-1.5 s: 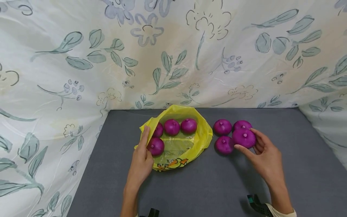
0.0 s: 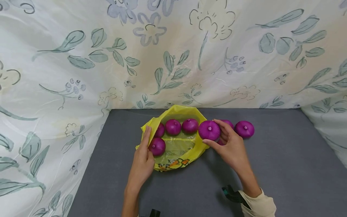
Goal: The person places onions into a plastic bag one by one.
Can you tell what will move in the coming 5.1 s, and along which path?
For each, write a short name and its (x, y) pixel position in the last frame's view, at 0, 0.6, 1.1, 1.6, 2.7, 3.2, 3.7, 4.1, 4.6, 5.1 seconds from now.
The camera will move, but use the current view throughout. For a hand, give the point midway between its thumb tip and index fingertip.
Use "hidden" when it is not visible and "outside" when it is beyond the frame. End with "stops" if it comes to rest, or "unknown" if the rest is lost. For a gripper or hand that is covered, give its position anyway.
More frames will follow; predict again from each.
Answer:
purple onion: (209, 131) (193, 131) (184, 134) (179, 137) (174, 141) (173, 142) (172, 143) (172, 144) (174, 146) (175, 145)
right hand: (210, 131) (194, 132) (185, 134) (178, 137) (175, 142) (174, 141) (173, 142) (173, 144) (176, 142) (182, 138)

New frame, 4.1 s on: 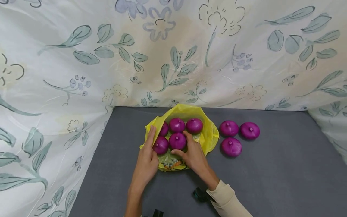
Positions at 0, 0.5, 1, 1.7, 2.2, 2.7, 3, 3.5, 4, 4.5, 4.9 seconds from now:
right hand: (179, 142) (181, 140) (188, 135) (210, 127) (241, 118) (282, 119) (293, 127) (273, 134) (242, 140) (233, 143) (233, 144)

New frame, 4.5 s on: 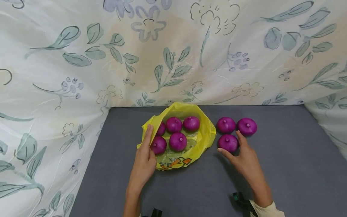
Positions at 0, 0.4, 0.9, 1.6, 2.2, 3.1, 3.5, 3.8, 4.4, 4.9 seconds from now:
purple onion: (228, 143) (228, 143) (225, 144) (227, 141) (233, 136) (232, 125) (225, 124) (215, 125) (200, 129) (196, 132)
right hand: (230, 140) (230, 141) (229, 143) (229, 141) (234, 135) (234, 124) (226, 122) (217, 124) (202, 130) (197, 132)

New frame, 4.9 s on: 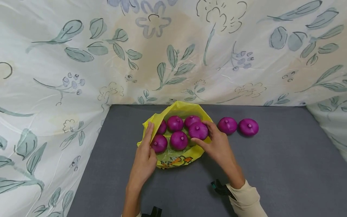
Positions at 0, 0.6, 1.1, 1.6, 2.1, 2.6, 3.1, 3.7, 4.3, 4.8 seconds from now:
right hand: (199, 132) (196, 135) (195, 135) (194, 135) (194, 134) (198, 130) (222, 118) (257, 121) (287, 125) (271, 127)

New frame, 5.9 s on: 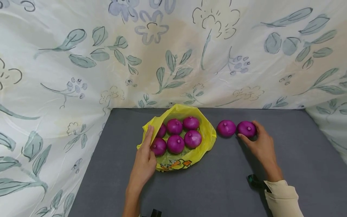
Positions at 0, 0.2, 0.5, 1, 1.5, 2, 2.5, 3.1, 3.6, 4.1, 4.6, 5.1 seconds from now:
purple onion: (246, 129) (246, 129) (246, 129) (249, 127) (248, 123) (244, 120) (239, 121) (225, 122) (207, 125) (191, 133) (178, 140) (168, 150)
right hand: (249, 128) (249, 128) (249, 128) (252, 126) (250, 121) (246, 118) (241, 119) (225, 121) (207, 124) (190, 132) (177, 141) (166, 151)

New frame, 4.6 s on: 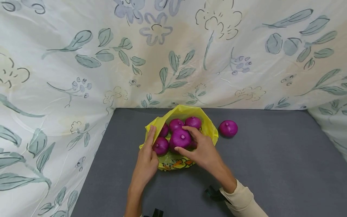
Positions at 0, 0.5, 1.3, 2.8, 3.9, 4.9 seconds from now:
purple onion: (181, 139) (171, 148) (167, 156) (167, 160) stops
right hand: (179, 140) (169, 149) (165, 156) (181, 135) (239, 113) (227, 127)

